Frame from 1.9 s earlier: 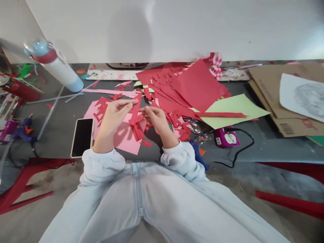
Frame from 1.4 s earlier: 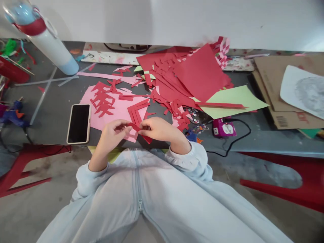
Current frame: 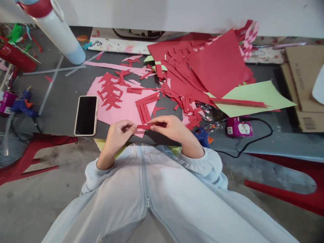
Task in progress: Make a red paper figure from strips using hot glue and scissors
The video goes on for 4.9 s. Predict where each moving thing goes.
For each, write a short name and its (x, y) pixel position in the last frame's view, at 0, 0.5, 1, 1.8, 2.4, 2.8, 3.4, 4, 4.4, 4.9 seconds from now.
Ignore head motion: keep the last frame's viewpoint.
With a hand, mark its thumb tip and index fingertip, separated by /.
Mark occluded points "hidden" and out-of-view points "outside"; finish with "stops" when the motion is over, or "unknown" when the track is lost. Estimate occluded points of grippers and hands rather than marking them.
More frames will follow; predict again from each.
folded red paper strip: (144, 127) (144, 125) (144, 124) (148, 126) (152, 110) (148, 117) (146, 113) stops
left hand: (137, 126)/(136, 130) (137, 123)/(135, 128) (137, 123)/(134, 127) (143, 130)/(141, 132) (143, 123)/(144, 119) (145, 124)/(148, 119) (146, 124)/(143, 116) (146, 123)/(144, 117) (144, 120)/(145, 118) (139, 118)/(141, 119)
right hand: (150, 128)/(146, 126) (151, 126)/(150, 126) (153, 123)/(151, 121) (151, 128)/(152, 128) (159, 113)/(162, 117) (152, 110)/(153, 114) (147, 107)/(150, 111) stops

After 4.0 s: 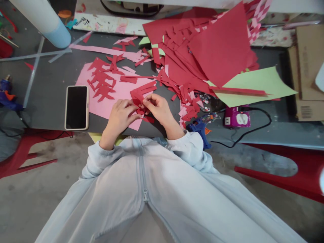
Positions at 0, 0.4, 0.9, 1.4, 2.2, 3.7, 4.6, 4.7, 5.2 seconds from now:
left hand: (141, 115)/(139, 109) (139, 112)/(140, 110) (134, 110)/(136, 111) (143, 117)/(138, 111) (135, 110)/(135, 110) (128, 111)/(137, 110) (129, 112)/(139, 111) stops
right hand: (141, 99)/(144, 104) (140, 100)/(144, 104) (141, 99)/(145, 103) (142, 99)/(145, 102) (141, 99)/(145, 102) (148, 112)/(149, 115) (149, 109)/(152, 112) stops

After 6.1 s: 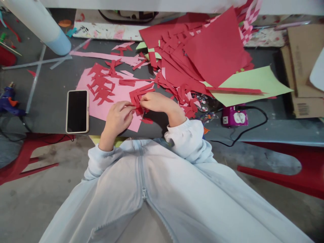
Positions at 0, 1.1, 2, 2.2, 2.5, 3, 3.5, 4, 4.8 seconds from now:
folded red paper strip: (138, 108) (141, 106) (139, 103) (138, 104) (138, 104) (138, 104) (139, 102) stops
left hand: (131, 112)/(135, 110) (136, 110)/(135, 107) (137, 106)/(135, 110) (137, 106)/(134, 111) (137, 106)/(134, 111) (137, 106)/(135, 110) (137, 106)/(134, 111) (137, 112)/(137, 110) (137, 110)/(136, 107)
right hand: (143, 105)/(145, 110) (145, 94)/(145, 106) (144, 109)/(144, 108) (142, 113)/(141, 109) (142, 112)/(142, 111) (142, 108)/(142, 110) (141, 98)/(143, 104) (144, 90)/(144, 97) (145, 93)/(144, 96)

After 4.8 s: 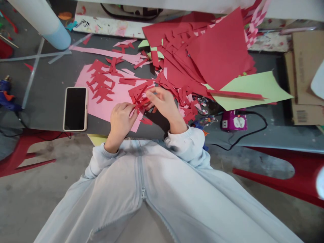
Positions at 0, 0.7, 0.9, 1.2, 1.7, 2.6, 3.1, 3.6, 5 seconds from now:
left hand: (136, 110)/(136, 107) (137, 109)/(138, 103) (136, 109)/(137, 102) (137, 108)/(138, 102) (139, 107)/(140, 105) (139, 103)/(139, 105) (139, 103)/(138, 105) (139, 103)/(138, 105) (141, 105)/(138, 105)
right hand: (145, 93)/(145, 95) (149, 102)/(147, 98) (147, 101)/(147, 97) (145, 102)/(145, 97) (145, 101)/(145, 97) (148, 105)/(147, 102) (147, 105)/(147, 107) (150, 101)/(146, 100) (151, 82)/(149, 89)

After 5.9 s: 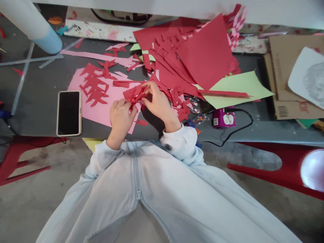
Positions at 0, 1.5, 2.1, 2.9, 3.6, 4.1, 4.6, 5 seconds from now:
folded red paper strip: (137, 99) (133, 108) (136, 108) (139, 107) (140, 109) (140, 106) (141, 105) (139, 107)
left hand: (133, 106)/(133, 108) (128, 112)/(129, 104) (127, 113)/(129, 112) (139, 113)/(137, 110) (135, 113)/(136, 109) (136, 113)/(137, 109) (140, 117)/(140, 114) (130, 113)/(130, 118)
right hand: (145, 100)/(140, 86) (142, 109)/(135, 110) (145, 97)/(145, 96) (141, 97)/(141, 90) (142, 111)/(139, 110) (147, 98)/(145, 100) (145, 96)/(144, 98) (144, 103)/(143, 104)

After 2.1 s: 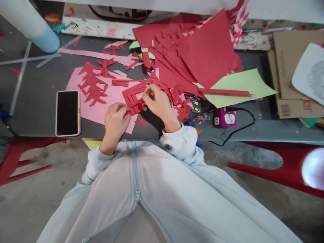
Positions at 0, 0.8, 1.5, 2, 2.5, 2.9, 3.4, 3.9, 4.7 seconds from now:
left hand: (127, 113)/(129, 112) (138, 113)/(137, 109) (135, 113)/(136, 109) (135, 112)/(136, 108) (140, 117)/(140, 114) (129, 113)/(130, 117) (106, 89)/(111, 97) (78, 69)/(85, 74) (67, 89)/(87, 78)
right hand: (145, 96)/(144, 96) (140, 96)/(140, 90) (141, 111)/(138, 110) (146, 97)/(145, 99) (145, 95)/(144, 97) (144, 102)/(143, 104) (144, 106)/(141, 105) (131, 114)/(128, 115) (131, 142)/(116, 143)

